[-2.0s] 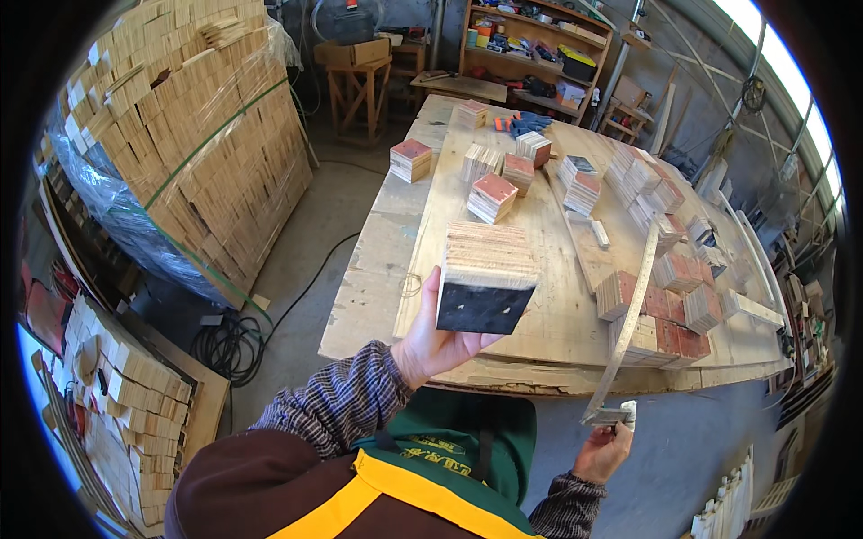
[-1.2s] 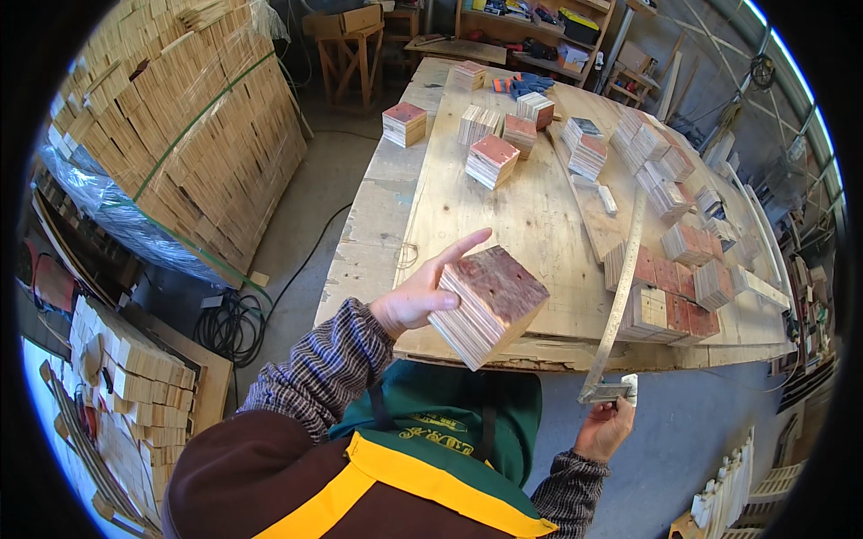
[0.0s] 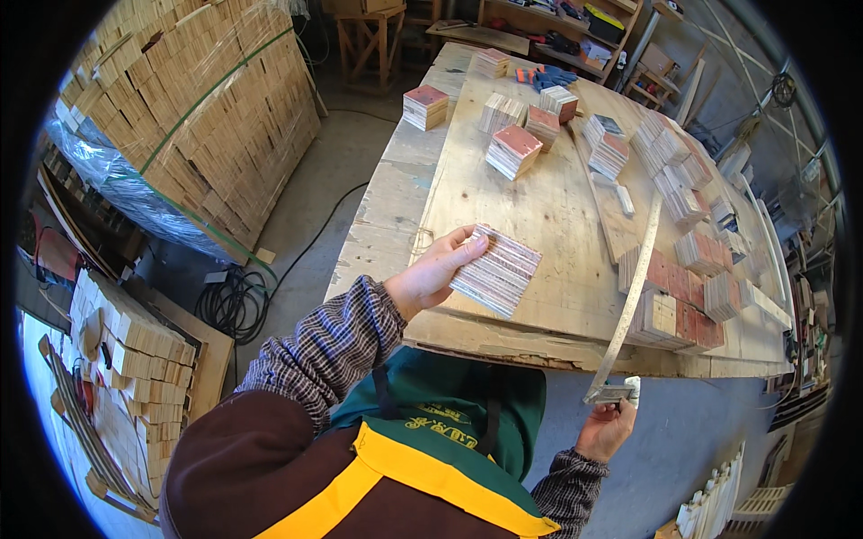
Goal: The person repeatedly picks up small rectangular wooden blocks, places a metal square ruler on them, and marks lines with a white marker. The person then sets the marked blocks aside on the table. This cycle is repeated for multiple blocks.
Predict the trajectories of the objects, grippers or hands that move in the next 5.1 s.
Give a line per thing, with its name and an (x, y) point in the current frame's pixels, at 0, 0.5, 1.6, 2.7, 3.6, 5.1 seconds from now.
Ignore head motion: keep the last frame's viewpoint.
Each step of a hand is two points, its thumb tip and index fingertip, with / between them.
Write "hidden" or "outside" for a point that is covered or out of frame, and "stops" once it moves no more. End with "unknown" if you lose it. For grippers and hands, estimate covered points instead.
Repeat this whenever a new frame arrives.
plywood block with mottled dark maroon face: (495, 271) (505, 293) (526, 291) (442, 270) (513, 285) (517, 285)
metal L-shaped square ruler: (631, 303) (630, 300) (606, 282) (600, 289) (517, 263) (484, 259)
left hand: (485, 239)/(492, 230) (492, 293)/(511, 230) (517, 323)/(541, 246) (435, 248)/(490, 259) (495, 279)/(513, 254) (495, 304)/(504, 261)
right hand: (626, 398)/(627, 392) (624, 397)/(626, 390) (621, 366)/(621, 360) (614, 378)/(617, 371) (577, 328)/(579, 313) (561, 303)/(566, 293)

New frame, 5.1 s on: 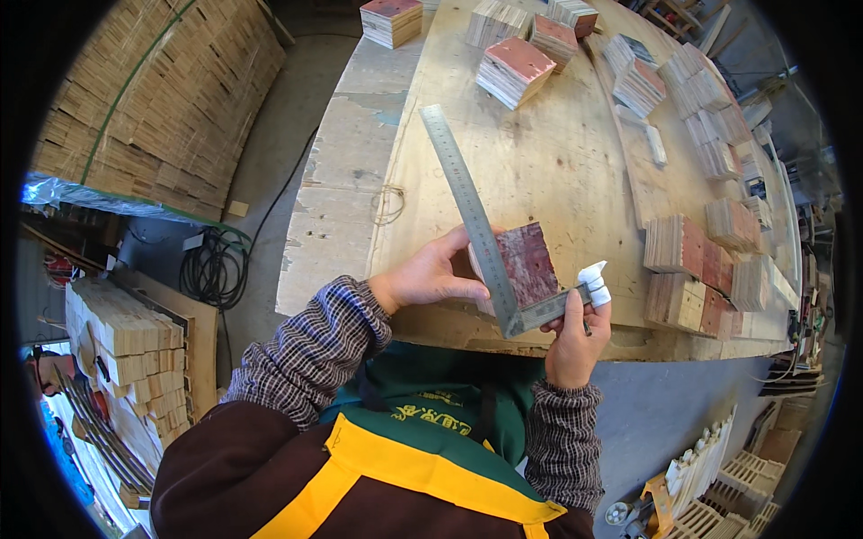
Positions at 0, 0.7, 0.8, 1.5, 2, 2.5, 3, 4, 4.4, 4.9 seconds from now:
thin green pencil: (587, 327) (584, 329) (585, 329) (598, 327) (566, 322) (559, 294) (558, 289) (555, 271) (539, 236) (541, 238)
left hand: (488, 298)/(501, 230) (489, 295)/(499, 228) (490, 293)/(499, 228) (501, 281)/(500, 230) stops
right hand: (574, 292)/(581, 274) (573, 292)/(581, 273) (573, 292)/(582, 273) (601, 322)/(596, 299) (569, 313)/(561, 301) (559, 283)/(550, 272) (553, 277)/(546, 268) (545, 262)/(539, 257) (536, 233)/(528, 231) (533, 238)/(529, 236)

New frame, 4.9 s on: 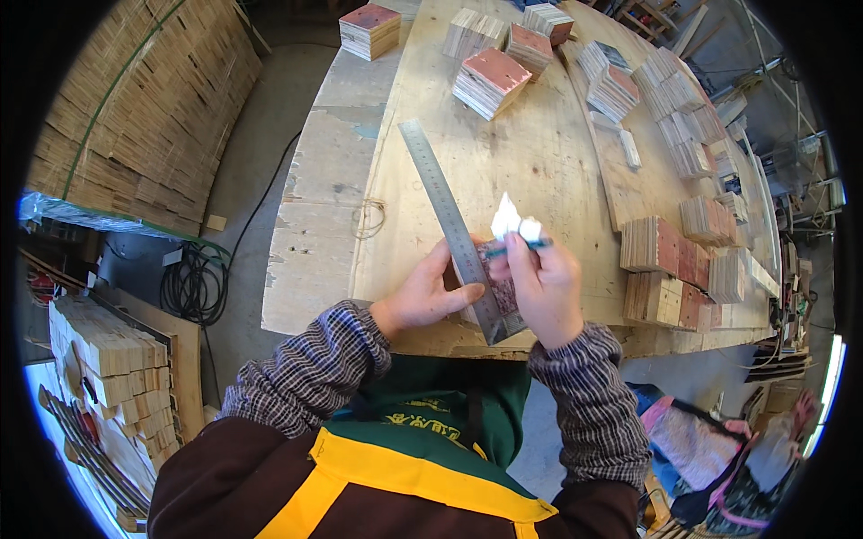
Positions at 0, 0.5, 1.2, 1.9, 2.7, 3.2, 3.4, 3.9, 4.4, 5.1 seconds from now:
plywood block with mottled dark maroon face: (492, 275) (492, 275) (479, 268) (503, 277) (543, 334) (584, 345) (665, 342) (706, 291) (714, 300) (714, 300)
metal L-shaped square ruler: (453, 232) (452, 230) (506, 228) (537, 220) (503, 242) stops
thin green pencil: (519, 247) (513, 217) hidden hidden hidden hidden hidden (727, 333) (675, 322) (569, 298)
right hand: (512, 248)/(508, 246) (514, 215)/(506, 203) (592, 306)/(594, 296) (575, 325)/(579, 316) (529, 390)/(597, 360) (573, 381)/(632, 359) (667, 371)/(697, 359) (704, 299)/(728, 316) (557, 352)/(580, 338) (533, 297)/(547, 300)

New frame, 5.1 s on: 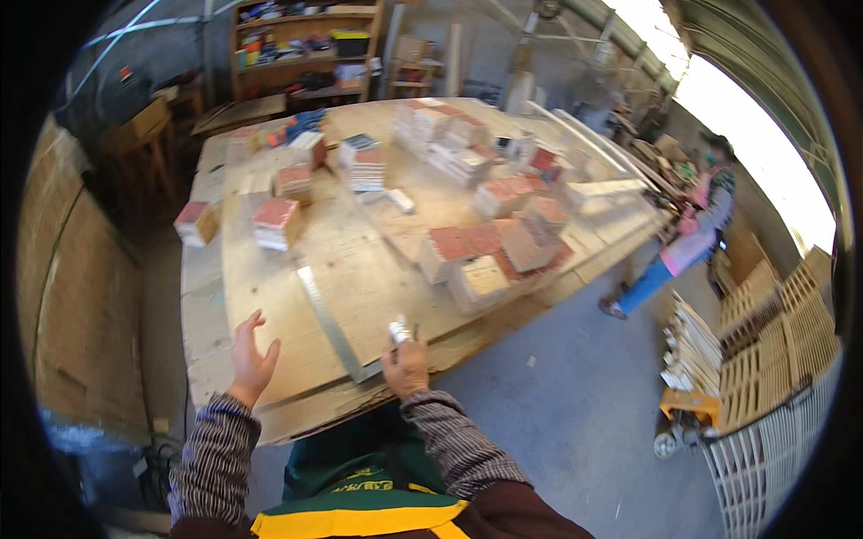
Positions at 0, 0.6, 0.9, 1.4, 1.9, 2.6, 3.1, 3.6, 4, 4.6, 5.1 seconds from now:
thin green pencil: (414, 333) (425, 339) (427, 340) (424, 346) (421, 357) (418, 356) (416, 356) (417, 334) (417, 332) (415, 332) (422, 332)
plywood block with orange-red face: (307, 148) (307, 148) (307, 148) (307, 148) (307, 148) (303, 157) (313, 151) (288, 330) (283, 317) (296, 312) (297, 321)
left hand: (276, 343)/(259, 311) (281, 269)/(256, 241) (294, 240)/(256, 217) (305, 209)/(282, 176) (357, 161)/(345, 146) (308, 155)/(286, 136) (298, 181)/(311, 131) (285, 369)/(240, 325) (242, 327)/(271, 319) (246, 327)/(308, 317) (245, 338)/(305, 324)
right hand: (387, 350)/(398, 345) (398, 357)/(405, 337) (401, 362)/(405, 342) (396, 367)/(406, 349) (388, 377)/(392, 355) (374, 399)/(382, 395) (389, 372)/(394, 361) (395, 349)/(396, 339) (393, 350)/(397, 341) (394, 350)/(396, 337) (397, 346)/(402, 329)

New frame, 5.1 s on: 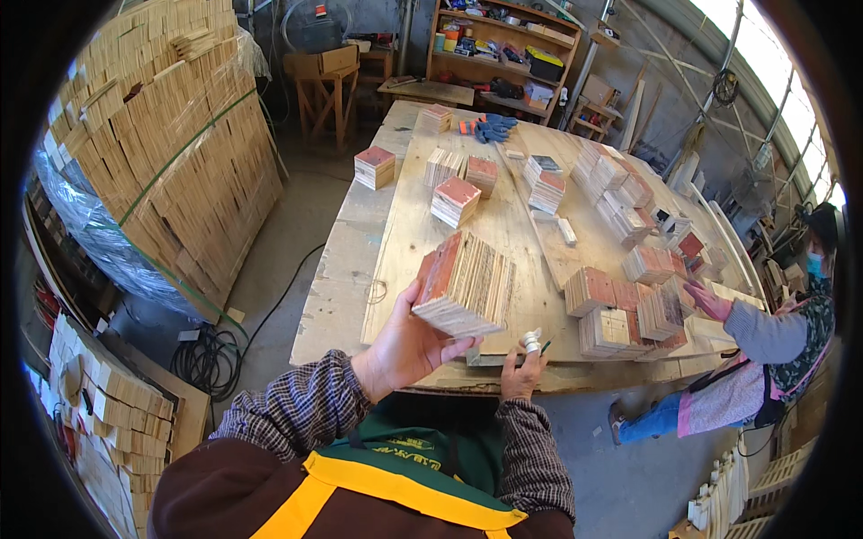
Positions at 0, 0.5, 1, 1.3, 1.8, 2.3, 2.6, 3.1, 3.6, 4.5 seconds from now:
metal L-shaped square ruler: (477, 358) (477, 358) (477, 358) (477, 358) (477, 358) (477, 358) (477, 358) (464, 290) (512, 296) (421, 259)
thin green pencil: (542, 350) (544, 299) hidden hidden hidden hidden (522, 360) (517, 348) (507, 346) (487, 339)
plywood block with orange-red face: (464, 286) (473, 299) (532, 328) (521, 341) (496, 330) (453, 332) (439, 321) (437, 324) (451, 316) (461, 318)
left hand: (413, 276)/(468, 291) (440, 287)/(467, 302) (451, 321)/(478, 309) (451, 333)/(477, 323) (452, 348)/(447, 296) (437, 358)/(424, 292) (428, 353)/(414, 297) (424, 354)/(409, 296) (439, 344)/(430, 279) (438, 332)/(434, 292)
right hand: (515, 352)/(527, 339) (476, 344)/(535, 276) (588, 338)/(546, 302) (584, 342)/(533, 305) (554, 330)/(515, 307) (503, 325)/(495, 314) (481, 374)/(504, 350) (484, 372)/(491, 351) (545, 356)/(553, 347) (464, 357)/(461, 345)

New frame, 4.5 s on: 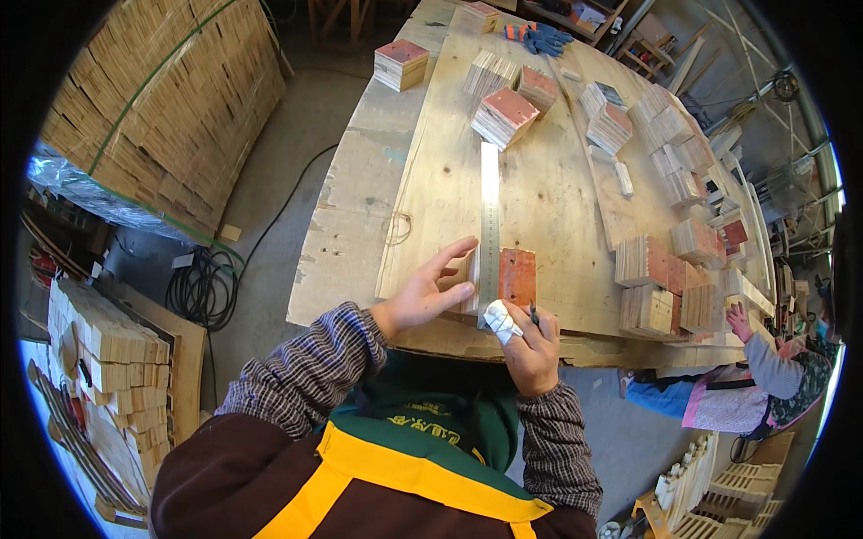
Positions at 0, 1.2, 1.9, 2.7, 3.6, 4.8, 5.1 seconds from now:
thin green pencil: (534, 315) (531, 311) (530, 312) (567, 310) (539, 304) (533, 301) (529, 253)
left hand: (475, 295)/(473, 238) (479, 281)/(483, 247) (481, 276)/(486, 250) (487, 269)/(481, 249) stops
right hand: (504, 332)/(502, 319) (477, 329)/(490, 320) (480, 328)/(490, 317) (505, 329)/(529, 308) (546, 301)/(537, 289) (527, 288)/(526, 279) (525, 250)/(524, 246)

